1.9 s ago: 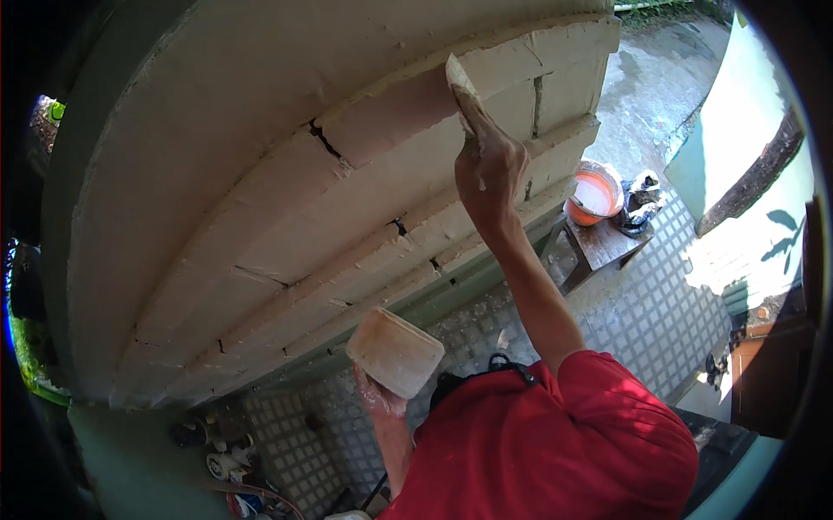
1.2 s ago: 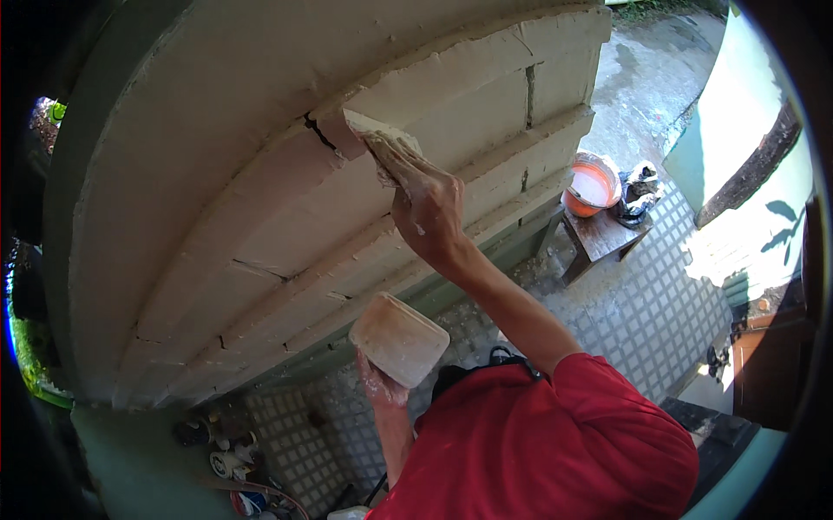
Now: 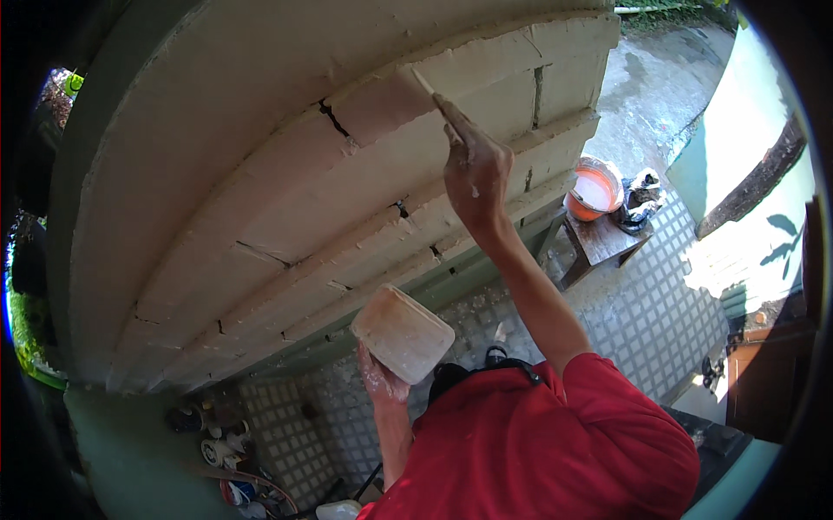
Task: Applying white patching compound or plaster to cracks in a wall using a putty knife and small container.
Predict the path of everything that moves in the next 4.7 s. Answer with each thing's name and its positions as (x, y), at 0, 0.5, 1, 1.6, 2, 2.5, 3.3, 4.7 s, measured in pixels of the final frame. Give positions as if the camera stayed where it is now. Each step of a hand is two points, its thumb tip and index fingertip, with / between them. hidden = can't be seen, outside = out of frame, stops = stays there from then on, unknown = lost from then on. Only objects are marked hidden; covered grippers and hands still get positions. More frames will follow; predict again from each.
plaster-covered red putty scraper: (436, 99) (414, 127) (385, 145) (467, 308) (460, 326) (484, 292) (570, 144) (565, 75)
small rectangular plastic container: (402, 334) (413, 334) (418, 339) (434, 319) (455, 330) (483, 299) (516, 236) hidden
left hand: (361, 339)/(376, 320) (368, 339)/(384, 319) (372, 341)/(387, 321) (386, 314)/(412, 295) (407, 318)/(435, 302) (438, 290)/(457, 277) (469, 234)/(483, 220) unknown
right hand: (461, 137)/(448, 99) (445, 160)/(425, 123) (403, 183)/(385, 144) (467, 302)/(468, 293) (460, 323)/(464, 313) (482, 290)/(478, 288) (583, 154)/(574, 148) (566, 103)/(560, 85)

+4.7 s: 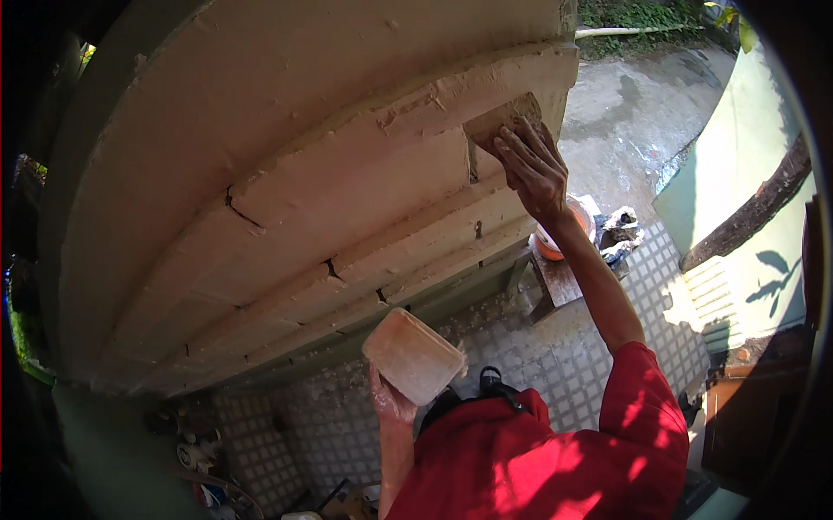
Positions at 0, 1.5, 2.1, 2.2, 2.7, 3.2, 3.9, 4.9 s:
plaster-covered red putty scraper: (505, 123) (452, 104) (420, 120) (383, 146) (422, 140) (460, 126) (504, 101) (543, 110)
right hand: (506, 155)/(496, 136) (458, 150)/(447, 102) (431, 165)/(417, 125) (400, 189)/(379, 145) (425, 184)/(412, 144) (467, 170)/(461, 132) (505, 141)/(490, 116) (547, 129)/(544, 97)

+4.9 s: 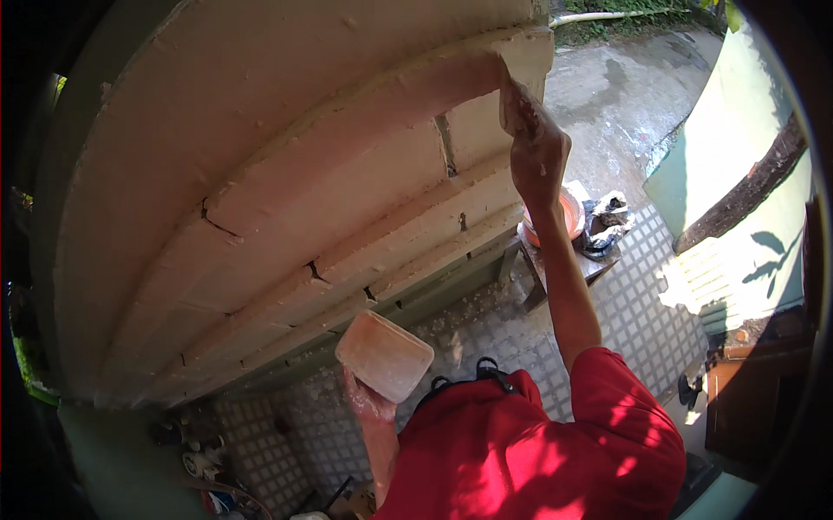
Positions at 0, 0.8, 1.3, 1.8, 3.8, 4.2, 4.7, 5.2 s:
plaster-covered red putty scraper: (513, 99) (391, 150) (398, 131) (434, 115) (536, 93) (539, 86) (515, 82) (515, 77)
right hand: (518, 118)/(513, 86) (425, 191)/(400, 143) (422, 176)/(397, 130) (449, 149)/(426, 113) (535, 123)/(520, 102) (539, 116)/(525, 93) (519, 114)/(511, 79) (520, 108)/(512, 74)

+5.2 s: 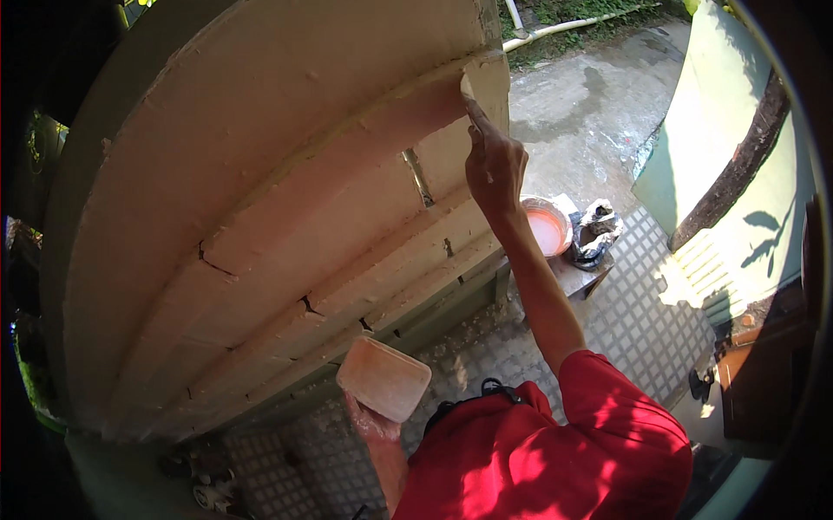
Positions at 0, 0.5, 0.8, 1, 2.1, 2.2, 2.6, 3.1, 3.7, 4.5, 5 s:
plaster-covered red putty scraper: (474, 103) (442, 113) (409, 130) (452, 104) (523, 102) (526, 103) (505, 88) (520, 87) (507, 83) (498, 112) (461, 115)
small rectangular plastic container: (384, 378) (395, 375) (392, 377) (394, 379) (364, 397) (361, 397) (394, 374) hidden hidden (407, 368) (411, 374)
left hand: (346, 389)/(357, 364) (352, 385)/(365, 362) (352, 386)/(365, 363) (353, 388)/(365, 365) (325, 404)/(341, 382) (322, 403)/(337, 380) (354, 382)/(367, 360) unknown
right hand: (481, 132)/(471, 100) (450, 148)/(433, 116) (432, 162)/(419, 119) (457, 134)/(446, 104) (528, 127)/(517, 92) (526, 121)/(510, 89) (506, 120)/(491, 95) (531, 102)/(520, 68) (517, 109)/(504, 78) (503, 141)/(481, 119) (463, 146)/(448, 110)

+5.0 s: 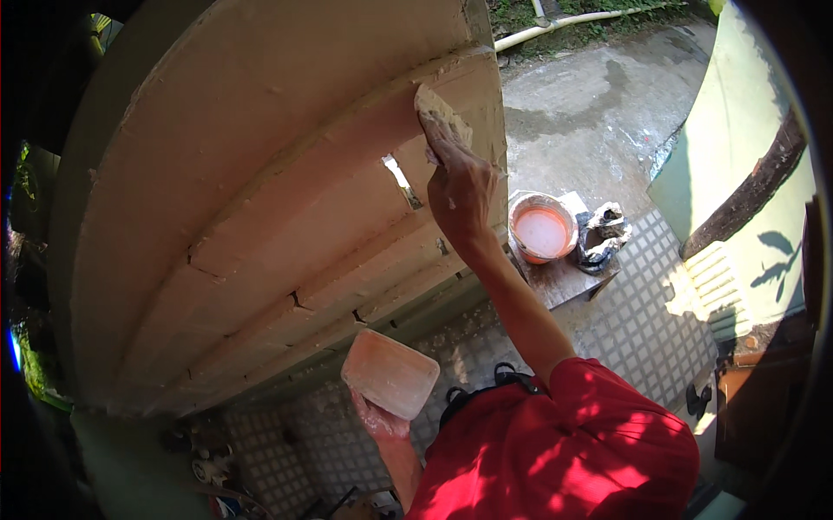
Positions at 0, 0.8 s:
plaster-covered red putty scraper: (441, 120) (465, 106)
right hand: (443, 153)/(426, 115) (476, 135)/(462, 101)

